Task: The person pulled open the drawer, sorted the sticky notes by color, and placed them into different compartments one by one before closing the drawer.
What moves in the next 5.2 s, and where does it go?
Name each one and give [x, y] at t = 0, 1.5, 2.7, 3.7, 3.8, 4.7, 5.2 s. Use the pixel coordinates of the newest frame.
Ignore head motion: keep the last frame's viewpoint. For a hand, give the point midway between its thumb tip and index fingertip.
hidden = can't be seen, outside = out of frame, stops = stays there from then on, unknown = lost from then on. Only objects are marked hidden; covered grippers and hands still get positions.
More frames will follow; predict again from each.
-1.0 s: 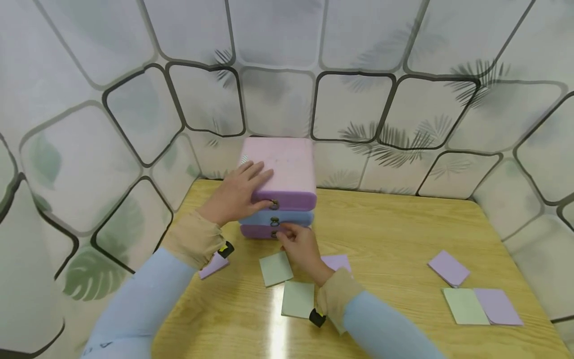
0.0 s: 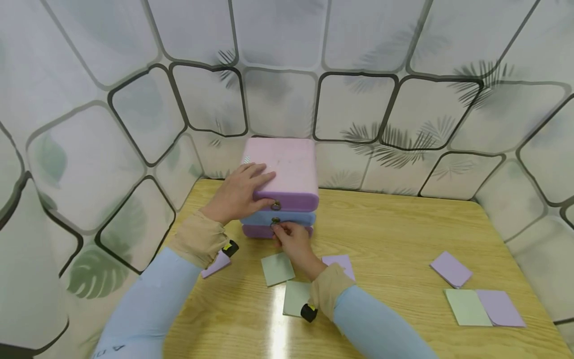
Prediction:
blue plastic drawer: [277, 218] [275, 232] [275, 242] stops
green sticky note pad: [277, 269] [277, 269] [277, 269] [277, 269] [277, 269] [277, 269] [274, 283]
left hand: [274, 188] [274, 188] [274, 189] [261, 187] [254, 187] [244, 281] [260, 289]
right hand: [275, 229] [272, 258] [273, 281] [279, 293] [281, 296] [285, 283] [284, 286]

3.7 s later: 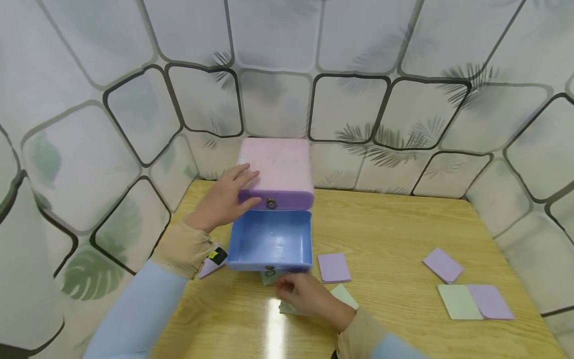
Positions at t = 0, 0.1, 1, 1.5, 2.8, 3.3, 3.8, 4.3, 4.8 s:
green sticky note pad: [270, 277] [270, 277] [270, 277] [271, 278] [254, 289] [254, 297] [254, 299] [257, 300] [261, 303]
left hand: [257, 187] [251, 187] [240, 280] [256, 288] [240, 301] [252, 294] [250, 301] [250, 301] [256, 303]
right hand: [275, 291] [277, 294] [281, 282] [281, 284] [264, 311] [262, 322] [263, 314] [270, 299] [268, 290]

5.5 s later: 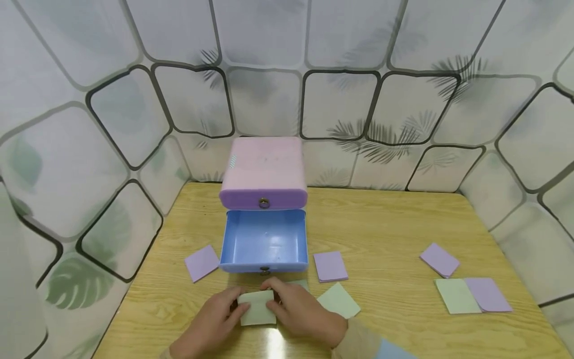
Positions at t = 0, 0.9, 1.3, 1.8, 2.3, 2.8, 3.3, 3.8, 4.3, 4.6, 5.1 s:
green sticky note pad: [257, 307] [265, 297] [275, 274] [277, 241] [267, 238] [266, 244] [268, 248] stops
left hand: [251, 302] [252, 287] [229, 269] stops
right hand: [264, 296] [275, 282] [286, 260] [287, 229] [278, 226] [274, 232] [276, 237] [275, 242] stops

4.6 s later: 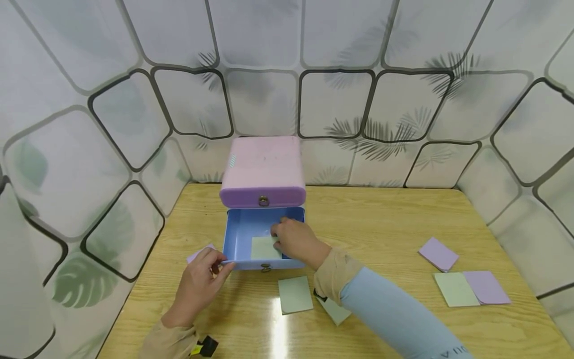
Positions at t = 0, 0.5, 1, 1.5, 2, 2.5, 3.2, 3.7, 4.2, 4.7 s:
green sticky note pad: [295, 294] [295, 294] [295, 294] [295, 294] [295, 294] [296, 295] [296, 296] [298, 298] [294, 303] [293, 268]
right hand: [274, 242] [273, 243] [287, 233] [319, 254] [304, 281] [298, 285] [296, 283] [299, 280] [298, 286] [299, 252]

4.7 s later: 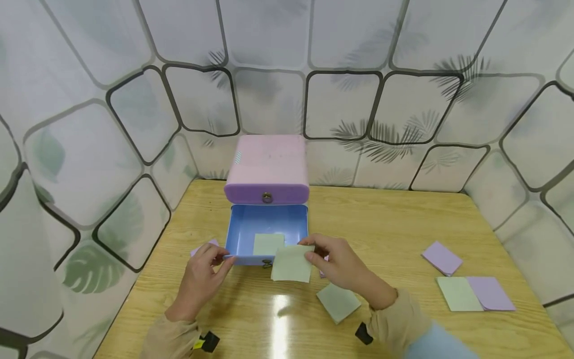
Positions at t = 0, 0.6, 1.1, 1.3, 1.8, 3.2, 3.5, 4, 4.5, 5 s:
green sticky note pad: [292, 263] [280, 226] [271, 230] [269, 232] [267, 235] [268, 244] stops
right hand: [301, 250] [288, 215] [277, 217] [275, 219] [272, 222] [275, 238] [276, 238] [273, 237] [275, 231] [330, 230]

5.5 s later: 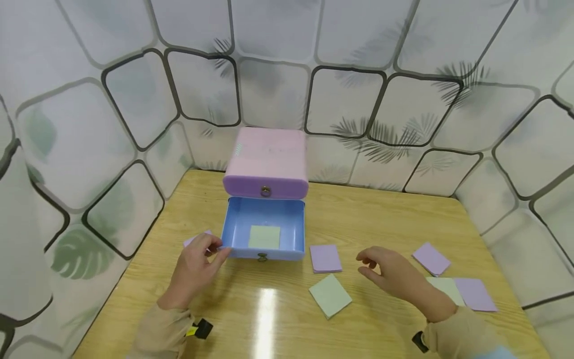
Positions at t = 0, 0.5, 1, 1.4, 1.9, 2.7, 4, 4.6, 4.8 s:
green sticky note pad: [331, 295] [331, 295] [329, 297] [329, 297] [329, 299] [334, 302] [340, 270] [332, 239] [322, 230]
right hand: [357, 265] [335, 286] [331, 288] [329, 288] [332, 295] [336, 298] [345, 261] [340, 233] [331, 226]

